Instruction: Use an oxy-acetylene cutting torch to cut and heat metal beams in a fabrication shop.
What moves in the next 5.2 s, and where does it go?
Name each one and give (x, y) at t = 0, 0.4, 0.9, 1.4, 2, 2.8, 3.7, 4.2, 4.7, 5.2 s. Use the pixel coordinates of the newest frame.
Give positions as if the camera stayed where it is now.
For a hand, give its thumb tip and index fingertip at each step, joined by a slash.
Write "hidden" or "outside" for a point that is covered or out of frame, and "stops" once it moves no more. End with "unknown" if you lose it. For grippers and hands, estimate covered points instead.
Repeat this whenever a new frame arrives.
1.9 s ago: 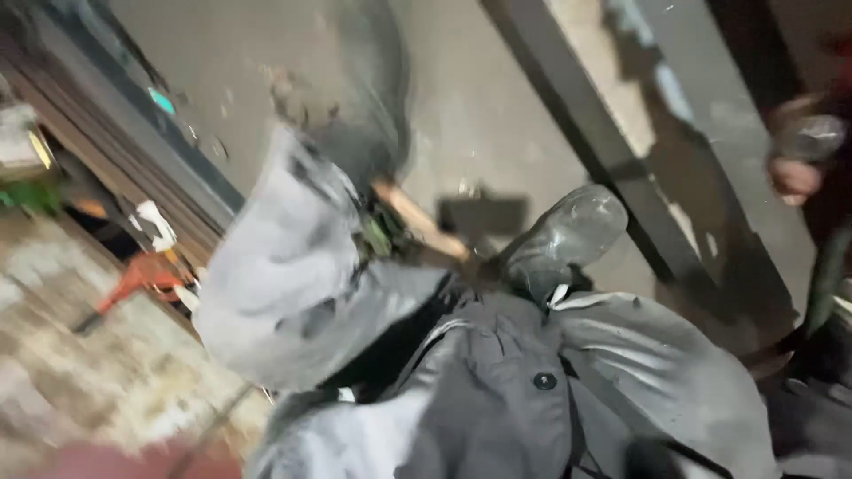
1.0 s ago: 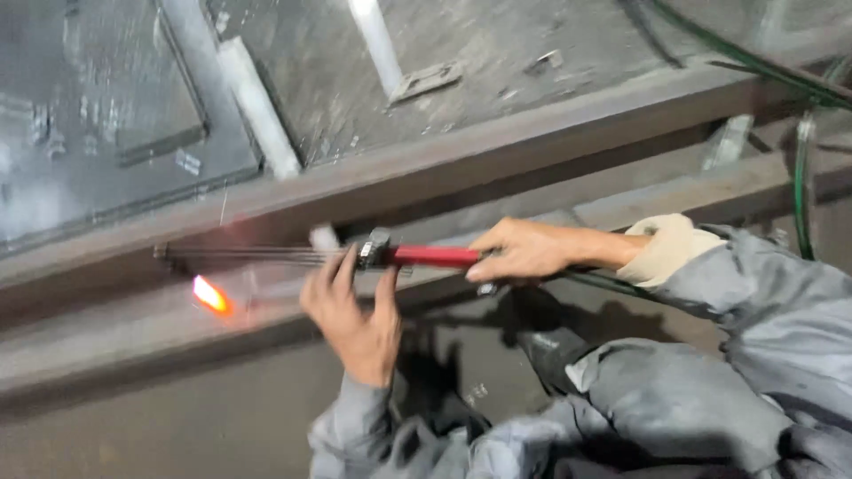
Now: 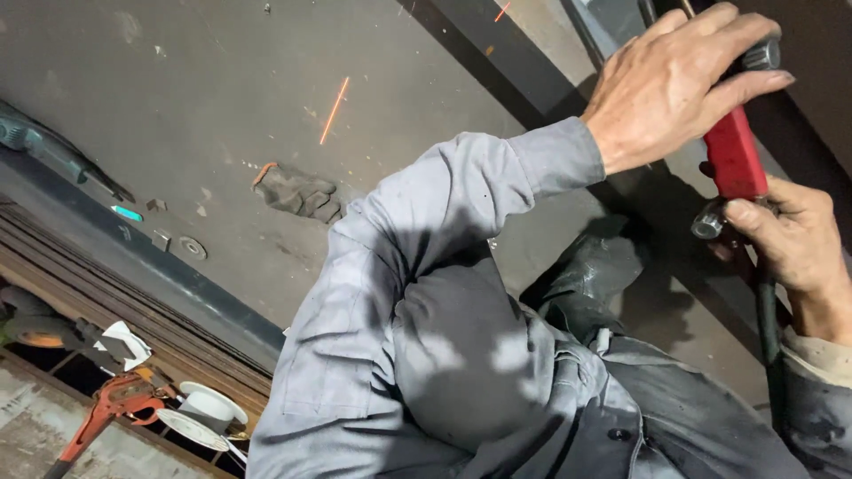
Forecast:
red-handled cutting torch: (729, 140) (726, 140) (721, 143) (719, 144) (721, 147) (716, 150) (593, 108) (658, 70) (662, 73) (722, 109)
left hand: (774, 90)/(768, 24) (762, 85)/(756, 25) (753, 83)/(743, 33) (747, 85)/(740, 33) (749, 89)/(741, 36) (742, 93)/(732, 44) (633, 89)/(643, 59) (667, 15)/outside (691, 7)/outside (722, 41)/(714, 22)
right hand: (732, 204)/(717, 187) (717, 201)/(714, 183) (716, 201)/(713, 188) (713, 200)/(709, 199) (717, 204)/(715, 202) (711, 206)/(705, 201) (628, 164)/(624, 139) (671, 145)/(650, 123) (675, 146)/(658, 120) (683, 179)/(675, 150)

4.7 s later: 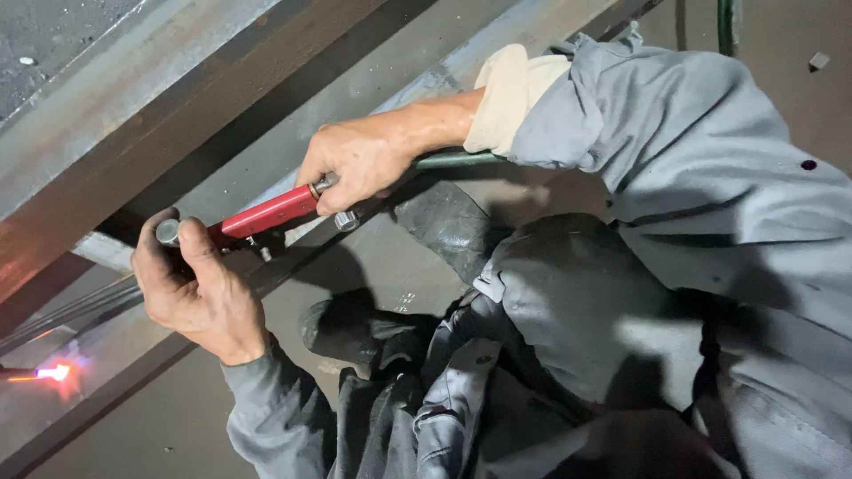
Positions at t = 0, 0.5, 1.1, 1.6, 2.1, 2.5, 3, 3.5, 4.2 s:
red-handled cutting torch: (250, 221) (334, 121) (383, 99) (385, 92) (379, 96) (372, 101) (375, 112) (307, 196) (345, 142)
left hand: (185, 221)/(178, 222) (252, 140)/(239, 135) (281, 123)/(254, 96) (302, 104)/(266, 78) (287, 110)/(236, 82) (284, 110)/(233, 84) (283, 135)/(230, 105) (238, 193)/(215, 180) (261, 155)/(224, 134)
right hand: (339, 195)/(321, 186) (407, 153)/(385, 136) (472, 95)/(461, 76) (471, 97)/(459, 77) (468, 95)/(455, 81) (457, 102)/(443, 85) (460, 117)/(451, 96) (384, 192)/(372, 180) (428, 140)/(420, 124)

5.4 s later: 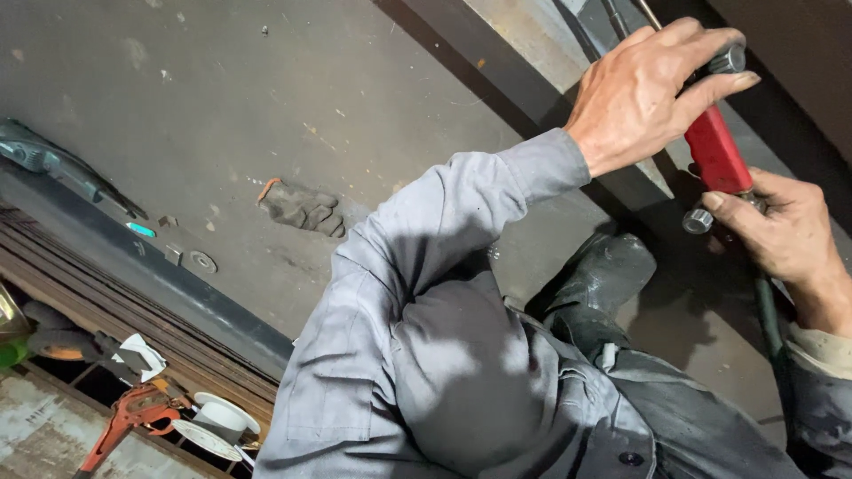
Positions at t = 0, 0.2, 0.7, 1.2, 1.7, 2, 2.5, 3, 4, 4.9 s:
red-handled cutting torch: (712, 144) (713, 144) (715, 146) (716, 148) (720, 146) (719, 146) (725, 143) (731, 142) (745, 143) (739, 147)
left hand: (737, 87)/(732, 30) (737, 89)/(729, 29) (742, 90)/(736, 30) (745, 92)/(736, 32) (750, 91)/(741, 27) (751, 90)/(742, 29) (759, 85)/(749, 27) (769, 82)/(760, 27) (784, 83)/(777, 27) (778, 92)/(776, 31)
right hand: (709, 203)/(706, 192) (708, 202)/(706, 186) (710, 203)/(706, 189) (709, 204)/(706, 186) (710, 202)/(707, 184) (711, 202)/(707, 181) (714, 198)/(707, 175) (720, 198)/(713, 179) (730, 201)/(724, 196) (728, 204)/(722, 203)

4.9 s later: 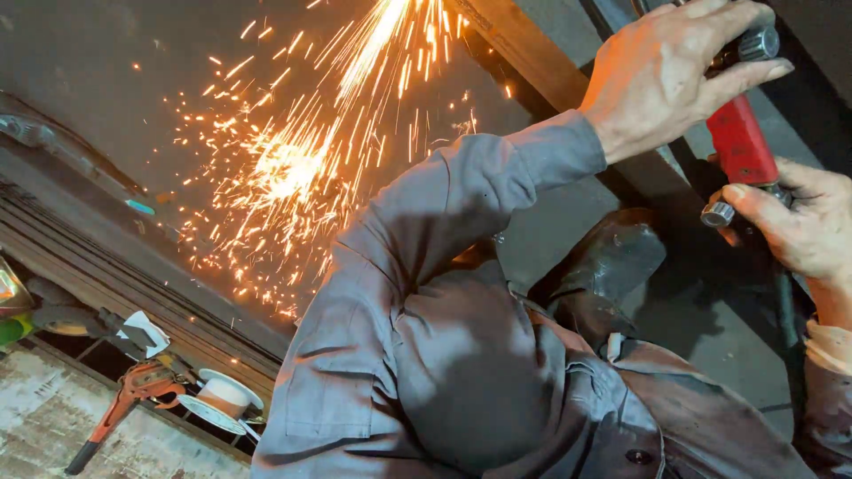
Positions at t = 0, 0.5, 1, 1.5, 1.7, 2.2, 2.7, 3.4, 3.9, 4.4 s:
red-handled cutting torch: (737, 134) (737, 134) (733, 135) (732, 137) (729, 135) (725, 137) (721, 140) (714, 138) stops
left hand: (774, 77)/(767, 15) (771, 78)/(764, 16) (765, 78)/(757, 14) (762, 79)/(755, 17) (760, 79)/(752, 15) (756, 80)/(748, 18) (753, 86)/(740, 30) (742, 86)/(728, 31) (738, 81)/(724, 26) (734, 79)/(721, 21)
right hand: (730, 193)/(724, 192) (729, 192)/(721, 187) (725, 191)/(716, 196) (723, 190)/(716, 192) (719, 189)/(714, 192) (716, 190)/(709, 193) (714, 195)/(709, 192) (708, 191)/(704, 191) (709, 189)/(702, 188) (707, 185)/(700, 173)

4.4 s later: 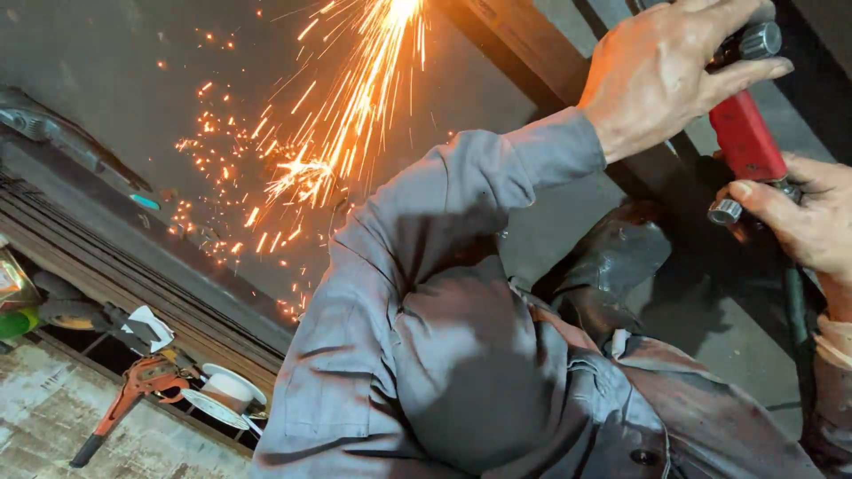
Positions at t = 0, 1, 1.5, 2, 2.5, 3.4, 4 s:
left hand: (778, 74)/(770, 10) (768, 75)/(757, 3) (768, 76)/(758, 9) (763, 76)/(754, 3) (765, 81)/(752, 11) (768, 84)/(755, 18) (769, 88)/(752, 26)
right hand: (735, 187)/(729, 173) (736, 188)/(730, 188) (735, 188)/(729, 182) (736, 189)/(730, 177) (740, 193)/(734, 182) (743, 194)/(739, 192) (740, 197)/(737, 182)

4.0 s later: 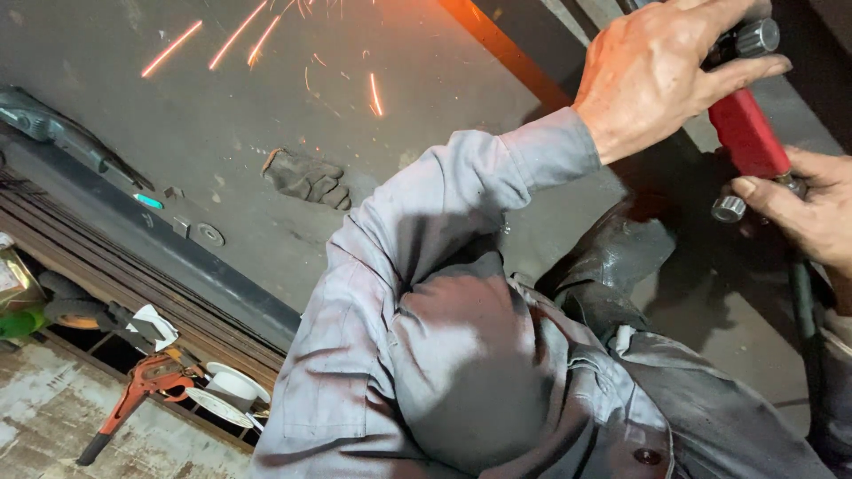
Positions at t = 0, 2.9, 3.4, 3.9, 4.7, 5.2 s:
gray work glove with orange cuff: (306, 178) (306, 178) (219, 244) hidden hidden (268, 274)
left hand: (774, 70)/(759, 5) (271, 222)/(260, 223) (250, 240)/(238, 237) (358, 267)/(357, 264) (422, 315)/(427, 287) (313, 260)/(288, 272)
right hand: (737, 183)/(733, 169) (424, 132)/(412, 113) (236, 248)/(221, 243) (173, 279)/(156, 273) (509, 262)/(508, 248) unknown

